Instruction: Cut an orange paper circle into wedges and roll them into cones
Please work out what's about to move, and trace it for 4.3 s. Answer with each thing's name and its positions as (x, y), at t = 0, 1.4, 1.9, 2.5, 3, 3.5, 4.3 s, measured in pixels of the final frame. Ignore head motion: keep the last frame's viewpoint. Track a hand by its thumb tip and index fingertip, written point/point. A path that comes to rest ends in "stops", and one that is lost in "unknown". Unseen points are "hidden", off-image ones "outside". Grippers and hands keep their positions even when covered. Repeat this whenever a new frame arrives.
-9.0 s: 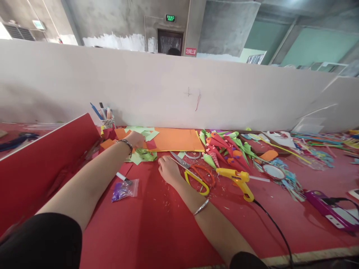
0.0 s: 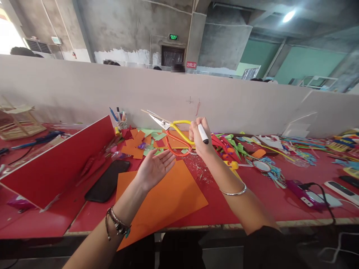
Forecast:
white marker pen: (203, 134) (176, 131) (177, 141) (178, 160) (191, 224) (198, 195) (180, 174)
yellow and red scissors bunch: (176, 132) (158, 135) (145, 143) stops
thin wooden sticks: (151, 114) (113, 141) (107, 149) (103, 169) stops
black marker cap: hidden hidden hidden hidden (159, 229) (128, 208) hidden
left hand: (161, 150)/(170, 149) (110, 137)/(114, 139) (104, 165)/(110, 158) (141, 194)/(142, 175) (164, 237)/(159, 238) (127, 212)/(136, 203) (144, 202)/(141, 188)
right hand: (191, 123)/(198, 126) (169, 126)/(171, 127) (151, 134)/(153, 134) (156, 167)/(155, 176) (165, 225)/(164, 230) (187, 189)/(182, 190) (173, 174)/(169, 177)

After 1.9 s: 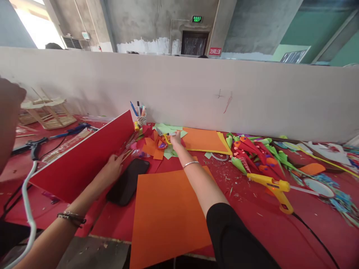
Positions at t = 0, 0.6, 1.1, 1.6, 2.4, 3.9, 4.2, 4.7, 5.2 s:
large orange paper sheet: (168, 213) (168, 213) (168, 213) (168, 213) (193, 209) stops
white marker pen: (208, 148) (215, 179) outside (240, 229) (210, 190) (192, 194) (190, 187) (191, 193) (205, 176)
thin wooden sticks: (127, 146) (123, 169) stops
black marker cap: hidden hidden outside (149, 222) hidden hidden hidden hidden hidden
left hand: (124, 164)/(129, 156) (166, 214)/(165, 188) outside (147, 228)/(156, 216) (165, 213)/(161, 194) (161, 207)/(159, 190) stops
right hand: (172, 131)/(173, 131) (185, 185)/(183, 195) outside (222, 215)/(215, 213) (202, 189)/(195, 190) (192, 188)/(191, 195) (190, 183)/(187, 187) (192, 191)/(186, 193) (202, 176)/(199, 174)

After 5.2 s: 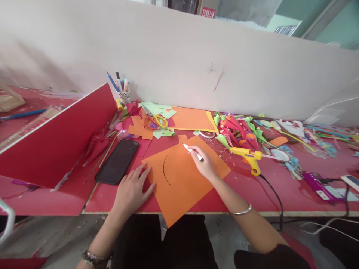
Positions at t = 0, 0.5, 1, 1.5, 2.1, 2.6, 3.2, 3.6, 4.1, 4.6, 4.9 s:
large orange paper sheet: (182, 178) (178, 174) (187, 180) (186, 180) (186, 180) (186, 180) (186, 181) (188, 181) (195, 182) (192, 184) (192, 184)
white marker pen: (194, 152) (207, 165) (217, 161) (181, 171) (186, 165) (180, 158) (206, 170) (196, 201) (220, 171) (186, 169) (182, 173)
left hand: (152, 182)/(150, 168) (146, 197)/(147, 182) (149, 186)/(158, 179) (157, 187)/(158, 172) (157, 187)/(158, 176) (157, 187)/(158, 177) (144, 194)/(158, 180) (150, 204)/(160, 196) (155, 173)/(165, 163) (149, 178)/(156, 169) (148, 179)/(155, 170)
right hand: (191, 152)/(188, 151) (200, 171)/(197, 165) (218, 162)/(207, 162) (180, 160)/(180, 171) (189, 156)/(183, 164) (182, 153)/(177, 158) (198, 184)/(198, 173) (194, 224)/(190, 205) (218, 180)/(213, 172) (187, 160)/(185, 170) (179, 165)/(181, 173)

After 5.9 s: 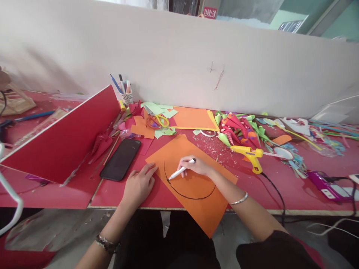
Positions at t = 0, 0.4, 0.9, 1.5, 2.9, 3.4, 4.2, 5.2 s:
large orange paper sheet: (191, 181) (191, 181) (189, 172) (190, 177) (189, 178) (189, 178) (191, 176) (198, 181)
white marker pen: (182, 170) (198, 149) (210, 177) (186, 176) (175, 170) (189, 151) (215, 161) (211, 156)
left hand: (150, 176)/(157, 167) (149, 178)/(156, 169) (160, 195)/(162, 194) (158, 192)/(155, 169) (157, 193)/(154, 170) (157, 193)/(154, 170) (168, 201)/(167, 194) (172, 159)/(180, 153)
right hand: (180, 164)/(179, 171) (197, 148)/(195, 148) (206, 182)/(202, 178) (185, 166)/(183, 178) (176, 164)/(171, 171) (187, 149)/(183, 152) (215, 159)/(212, 155) (210, 155)/(207, 152)

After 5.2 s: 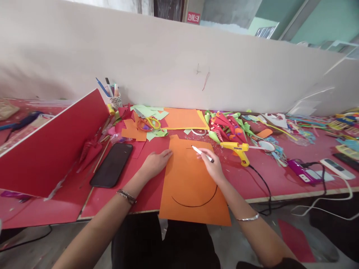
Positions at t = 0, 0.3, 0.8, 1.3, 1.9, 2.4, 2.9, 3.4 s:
white marker pen: (203, 154) (198, 157) (196, 157) (196, 157) (189, 164) (190, 160) (198, 158) (201, 157)
left hand: (165, 160)/(173, 154) (165, 160)/(171, 155) (165, 160)/(170, 154) (164, 159)/(170, 154) (164, 159)/(169, 154) (164, 159)/(169, 154) (164, 158)/(169, 154) (161, 196)/(160, 186)
right hand: (201, 153)/(198, 150) (197, 157)/(194, 153) (195, 157)/(191, 153) (196, 157)/(192, 154) (190, 164)/(184, 162) (190, 161)/(185, 156) (197, 160)/(191, 156) (197, 157)/(196, 152)

